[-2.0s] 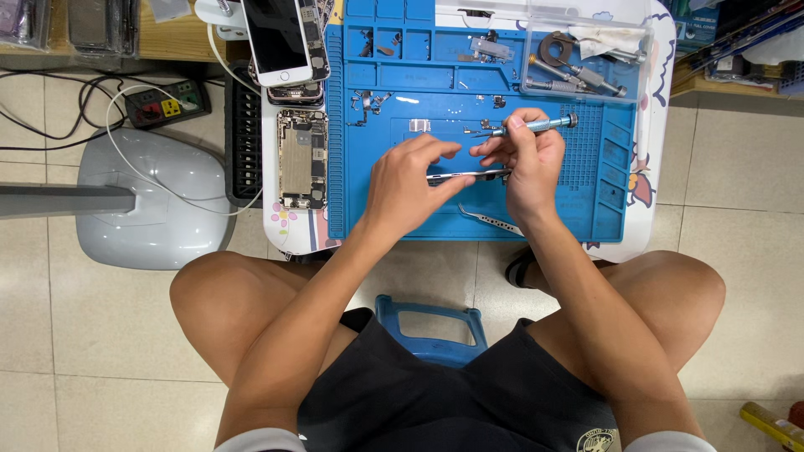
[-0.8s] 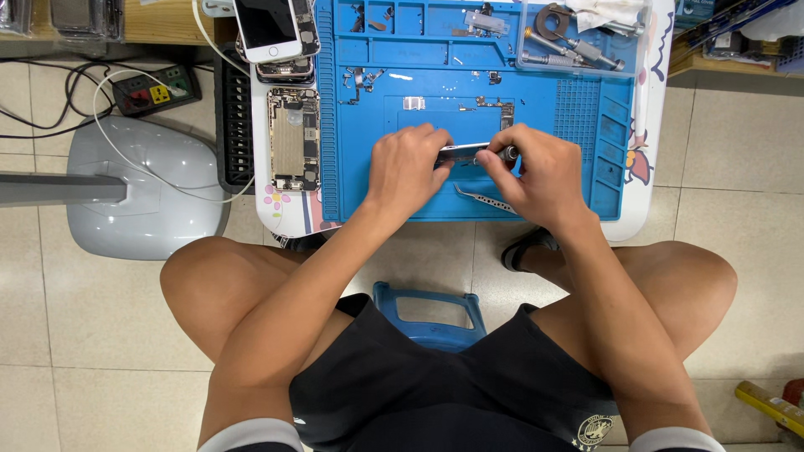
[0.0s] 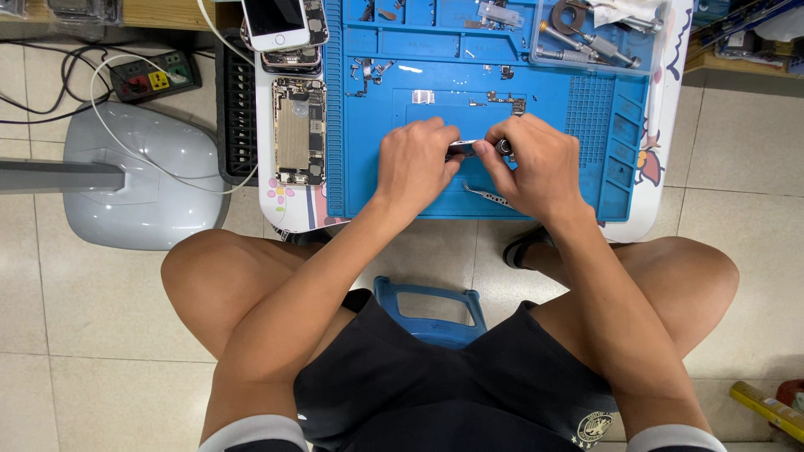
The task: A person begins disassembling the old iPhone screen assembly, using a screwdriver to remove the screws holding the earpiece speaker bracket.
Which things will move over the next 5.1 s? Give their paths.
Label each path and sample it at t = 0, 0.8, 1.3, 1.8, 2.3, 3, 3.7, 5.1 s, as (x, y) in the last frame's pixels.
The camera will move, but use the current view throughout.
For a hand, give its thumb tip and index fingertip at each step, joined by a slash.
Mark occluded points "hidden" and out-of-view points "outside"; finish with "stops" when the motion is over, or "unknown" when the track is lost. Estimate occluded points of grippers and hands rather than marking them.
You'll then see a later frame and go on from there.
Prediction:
right hand: (483, 139)/(491, 148) (481, 139)/(488, 148) (477, 138)/(479, 137) stops

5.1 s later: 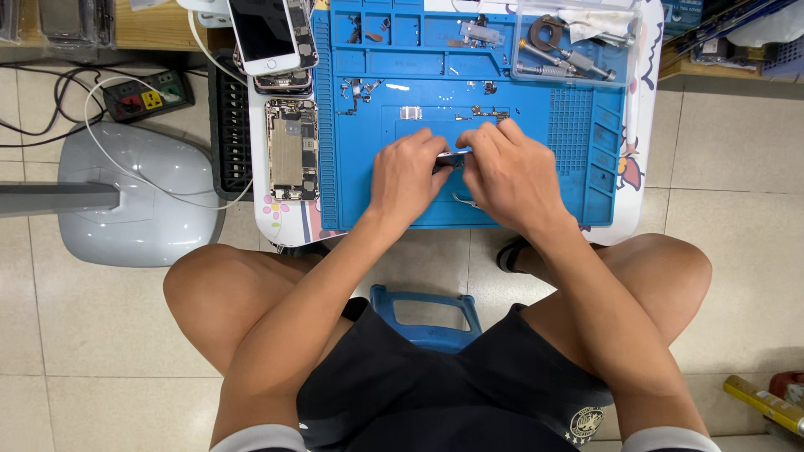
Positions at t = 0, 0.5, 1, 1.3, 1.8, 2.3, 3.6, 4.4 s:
right hand: (469, 153)/(463, 147) (469, 150)/(467, 144) (471, 151)/(466, 145) (466, 152)/(463, 145) (468, 150)/(464, 145) (458, 136)/(463, 127) (460, 138)/(468, 136) (474, 134)/(464, 125)

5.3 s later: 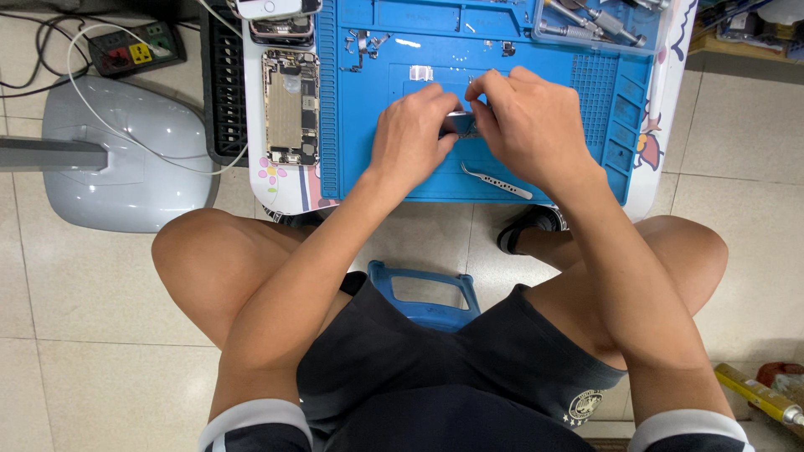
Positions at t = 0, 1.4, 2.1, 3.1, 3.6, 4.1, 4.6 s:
light blue precision screwdriver: hidden (594, 101) (601, 76) (620, 79) (536, 135) (529, 130) (533, 138)
iPhone screen assembly: (461, 123) (477, 125) (475, 131) (476, 129) (470, 130) (461, 131) (464, 138)
left hand: (453, 136)/(454, 119) (447, 135)/(459, 121) (455, 140)/(454, 135) (451, 139)/(454, 133) (460, 154)/(459, 126) outside outside
right hand: (479, 101)/(483, 99) (584, 81)/(599, 84) (643, 69)/(613, 67) (604, 55)/(576, 91) (519, 132)/(513, 127) (533, 134)/(511, 125) (535, 145)/(514, 133)

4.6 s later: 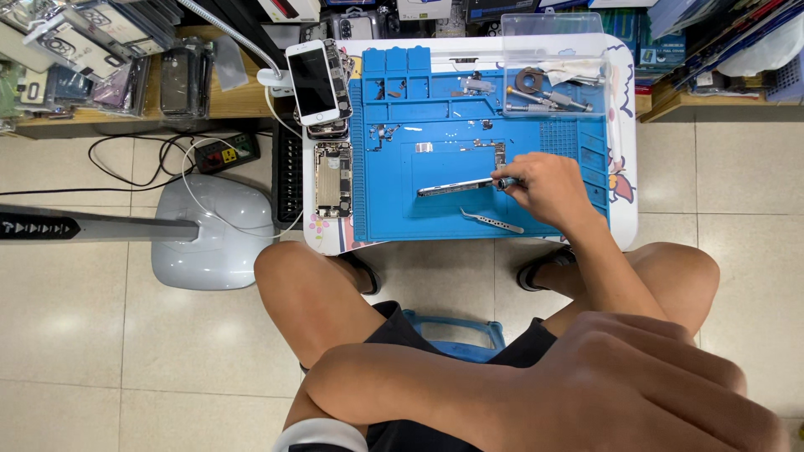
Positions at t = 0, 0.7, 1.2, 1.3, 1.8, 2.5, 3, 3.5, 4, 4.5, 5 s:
left hand: (681, 430)/(673, 405) (661, 381)/(646, 361) (680, 360)/(665, 344) (679, 353)/(665, 338) (619, 313)/(605, 305) (486, 102)/(484, 101) (472, 99)/(473, 102) (472, 99)/(473, 98) (475, 93)/(477, 95) (442, 144)/(449, 151) (467, 157)/(468, 162)

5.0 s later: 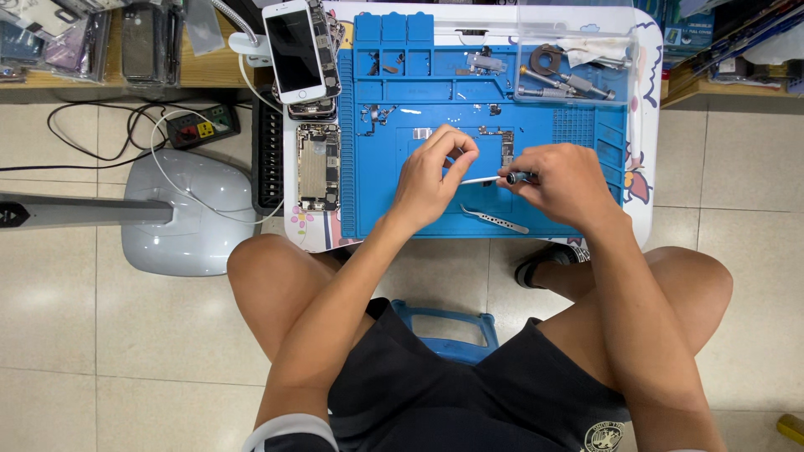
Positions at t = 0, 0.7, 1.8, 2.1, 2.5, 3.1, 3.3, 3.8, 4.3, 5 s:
light blue precision screwdriver: (520, 177) (566, 143) (525, 145) (525, 144) (524, 143) (525, 142) (524, 143) (523, 143) (523, 139) (536, 135)
left hand: (476, 153)/(476, 160) (469, 149)/(470, 157) (468, 148)/(470, 149) (471, 148)/(471, 148) (474, 153)/(474, 145) (472, 152)/(474, 149) (473, 152)/(474, 150) (474, 152)/(474, 149) (472, 166)/(468, 153) (448, 185)/(454, 169)
right hand: (508, 183)/(506, 181) (592, 116)/(540, 131) (504, 127)/(495, 144) (505, 126)/(497, 143) (506, 126)/(497, 142) (510, 126)/(501, 143) (506, 127)/(498, 144) (502, 128)/(495, 146) (509, 120)/(501, 139) (546, 119)/(519, 139)

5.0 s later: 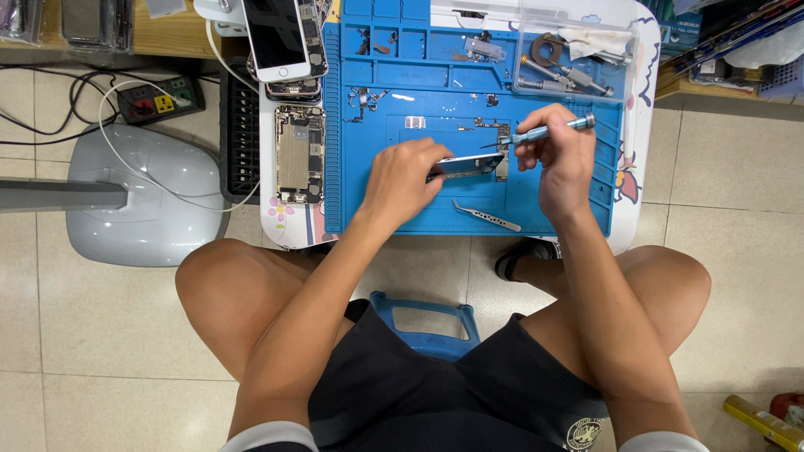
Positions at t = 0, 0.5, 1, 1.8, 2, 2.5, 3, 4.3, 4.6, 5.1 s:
light blue precision screwdriver: (540, 132) (488, 153) (473, 151) (474, 151) (473, 152) (471, 153) hidden hidden hidden hidden
iPhone screen assembly: (464, 166) (448, 165) (443, 166) stops
right hand: (553, 115)/(521, 134) (465, 152)/(471, 157) (453, 149)/(462, 159) (454, 147)/(462, 159) (453, 146)/(462, 158) (451, 151)/(457, 154) (450, 153)/(446, 146) (449, 148)/(449, 147) (449, 151)/(451, 148) (449, 152)/(456, 151)

